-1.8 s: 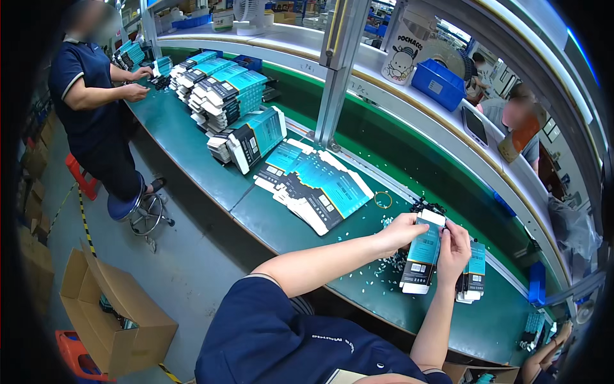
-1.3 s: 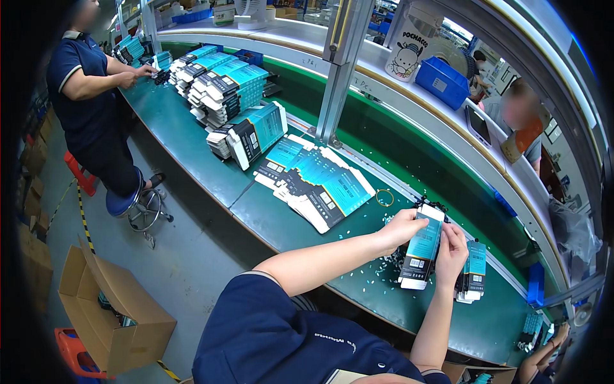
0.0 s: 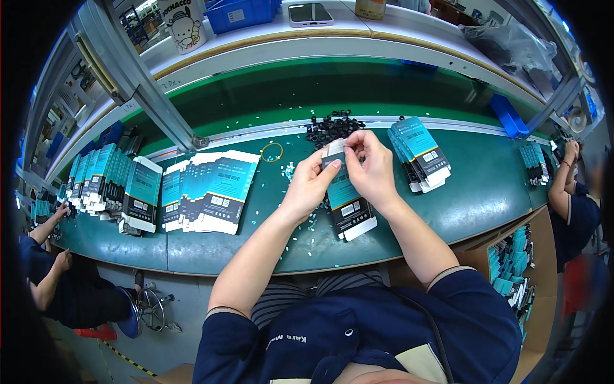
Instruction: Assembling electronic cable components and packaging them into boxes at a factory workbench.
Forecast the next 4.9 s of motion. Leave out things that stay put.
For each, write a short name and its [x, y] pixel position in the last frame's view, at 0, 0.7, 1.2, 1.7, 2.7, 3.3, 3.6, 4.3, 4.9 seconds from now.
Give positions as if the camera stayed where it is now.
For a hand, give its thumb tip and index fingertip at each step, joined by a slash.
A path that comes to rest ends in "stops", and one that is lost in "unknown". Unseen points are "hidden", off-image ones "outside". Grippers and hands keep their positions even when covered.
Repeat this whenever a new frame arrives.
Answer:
teal and black packaging box: [347, 190] [350, 199] [358, 209] [357, 193] [294, 147] [312, 160] [332, 173] [339, 193] [343, 200]
small black plastic hook: [347, 147] hidden hidden hidden [268, 103] [296, 117] [325, 131] hidden hidden
left hand: [341, 162]/[345, 145] [319, 147]/[341, 151] [332, 173]/[328, 171] [307, 149]/[309, 149] [301, 144]/[311, 134] [282, 132]/[306, 136] [318, 149]/[302, 128] [316, 152]/[315, 149] [325, 156]/[311, 158]
right hand: [349, 148]/[351, 142] [348, 151]/[344, 142] [342, 168]/[339, 159] [353, 146]/[350, 139] [340, 145]/[333, 160] [325, 163]/[326, 172] [340, 152]/[347, 125] [344, 147]/[340, 147] [336, 149]/[347, 149]

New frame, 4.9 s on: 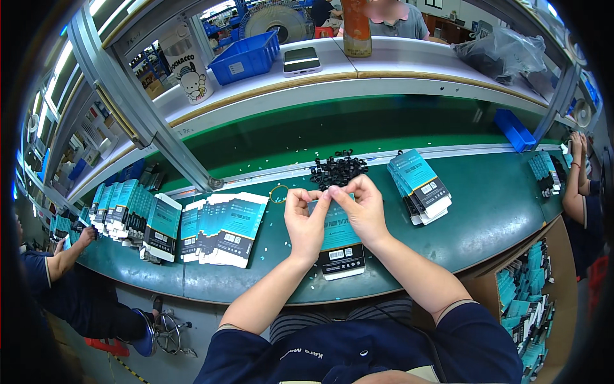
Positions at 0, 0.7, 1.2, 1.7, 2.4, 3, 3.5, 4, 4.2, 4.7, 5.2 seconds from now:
teal and black packaging box: [339, 236] [418, 177] stops
teal and black packaging box: [239, 228] [239, 228] [242, 218] [252, 206] [320, 229] [331, 227] [337, 229] [333, 227] [333, 227] [334, 228] [337, 231]
small black plastic hook: hidden hidden hidden [365, 178] [367, 164] [342, 184] [349, 183] stops
left hand: [324, 196]/[310, 198] [268, 219]/[238, 205] [269, 219]/[239, 191] [283, 186]/[262, 158] [330, 194]/[331, 183] [328, 195]/[334, 190] [342, 204]/[343, 185] [341, 206]/[344, 186] [342, 207]/[344, 183] [341, 204]/[343, 186] [345, 211]/[346, 183]
right hand: [332, 189]/[344, 187] [423, 155]/[435, 155] [364, 178]/[362, 174] [365, 179]/[365, 175] [365, 169]/[366, 162] [347, 187]/[341, 180] [350, 187]/[349, 173] [348, 186]/[348, 173] [349, 187]/[350, 177] [348, 185]/[352, 180] [353, 185]/[356, 174]

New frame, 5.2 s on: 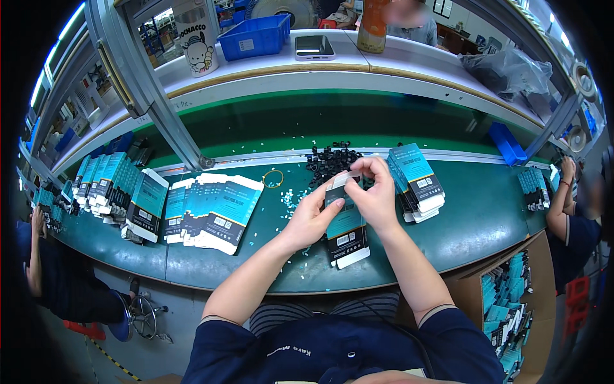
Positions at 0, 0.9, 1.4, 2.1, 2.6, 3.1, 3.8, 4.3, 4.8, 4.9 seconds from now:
teal and black packaging box: [344, 220] [342, 236] [334, 235] [335, 231] [331, 206] [299, 179] [322, 197] [327, 214] [329, 217] [328, 220]
small black plastic hook: [349, 175] hidden hidden hidden hidden [286, 136] [321, 157] [325, 175] hidden hidden
left hand: [341, 202]/[344, 175] [329, 200]/[331, 195] [320, 198]/[315, 197] [326, 191]/[332, 191] [335, 195]/[348, 204] [285, 169]/[319, 161] [305, 173]/[308, 161] [306, 178]/[309, 179] [309, 179]/[303, 172] [308, 180]/[303, 175]
right hand: [351, 177]/[355, 166] [335, 195]/[331, 187] [330, 197]/[328, 187] [339, 186]/[336, 178] [354, 167]/[351, 158] [326, 187]/[326, 208] [334, 179]/[340, 158] [341, 170]/[338, 178] [338, 173]/[337, 173] [336, 176]/[337, 175]

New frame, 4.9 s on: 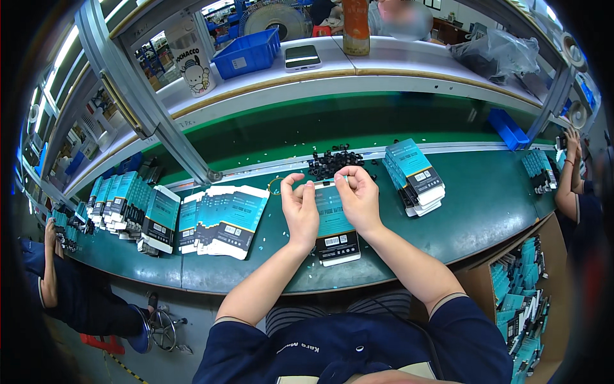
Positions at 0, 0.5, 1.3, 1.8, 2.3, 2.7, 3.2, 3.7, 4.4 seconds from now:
teal and black packaging box: [334, 221] [333, 225] [333, 225] [333, 225] [335, 229] [332, 212] [418, 176] stops
teal and black packaging box: [240, 222] [240, 222] [240, 222] [240, 222] [240, 222] [240, 222] [240, 222] [259, 209] [250, 206]
left hand: [310, 184]/[305, 179] [306, 191]/[305, 188] [307, 193]/[305, 191] [309, 187]/[303, 184] [314, 189]/[306, 195] [312, 177]/[307, 177] [240, 155]/[240, 150] [255, 191]/[249, 188] [275, 213]/[245, 195]
right hand: [337, 178]/[338, 177] [333, 184]/[343, 184] [332, 184]/[342, 185] [332, 181]/[343, 185] [330, 182]/[343, 188] [326, 182]/[334, 175] [427, 151]/[437, 147] [377, 169]/[379, 167] [373, 167]/[377, 167]

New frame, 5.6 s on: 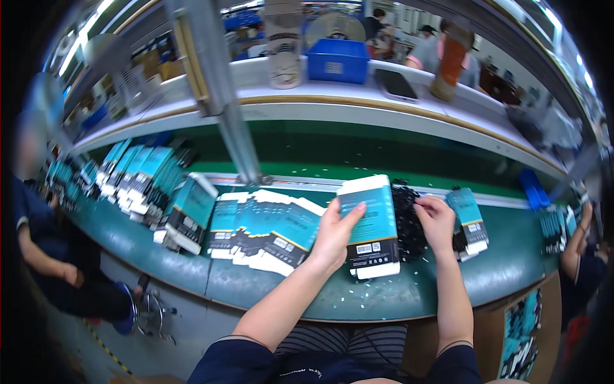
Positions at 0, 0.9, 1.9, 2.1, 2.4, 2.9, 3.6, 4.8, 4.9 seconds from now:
teal and black packaging box: [369, 226] [394, 251] [396, 251] [399, 251] [404, 262] [399, 275] [399, 266] [391, 257] [390, 256]
small black plastic hook: [415, 203] [398, 210] [400, 210] [406, 211] hidden hidden hidden hidden hidden
left hand: [363, 206]/[361, 195] [389, 232]/[391, 219] [389, 230]/[392, 209] [391, 234]/[393, 210] [392, 232]/[397, 223] [381, 235]/[384, 229] [368, 224]/[367, 226] [361, 219]/[359, 214] [361, 219]/[358, 216]
right hand: [418, 207]/[419, 202] [399, 212]/[408, 198] [401, 210]/[409, 208] [407, 211]/[410, 199] [406, 218]/[401, 206] [394, 233]/[388, 223] [399, 220]/[395, 211] [399, 214]/[394, 203] [398, 213]/[393, 204]

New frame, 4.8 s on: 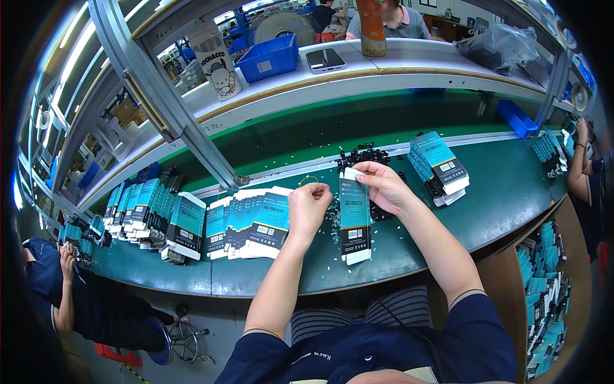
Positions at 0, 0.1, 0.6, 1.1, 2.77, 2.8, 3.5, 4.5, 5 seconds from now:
teal and black packaging box: [355, 216] [355, 216] [356, 215] [358, 222] [343, 199] [343, 200] [350, 214] [386, 163] [440, 161]
small black plastic hook: hidden hidden hidden hidden [333, 162] [333, 163] [345, 177] hidden hidden
left hand: [327, 191]/[326, 187] [326, 191]/[325, 190] [323, 189]/[319, 186] [351, 189]/[356, 187] [329, 176]/[332, 174] [328, 176]/[325, 171] [328, 177]/[331, 178] [288, 170]/[287, 178] [311, 171]/[309, 178]
right hand: [359, 175]/[353, 167] [358, 175]/[352, 168] [360, 176]/[355, 168] [357, 180]/[352, 173] [351, 174]/[353, 163] [351, 175]/[352, 161] [357, 172]/[352, 174] [392, 163]/[388, 149] [438, 153]/[440, 154]

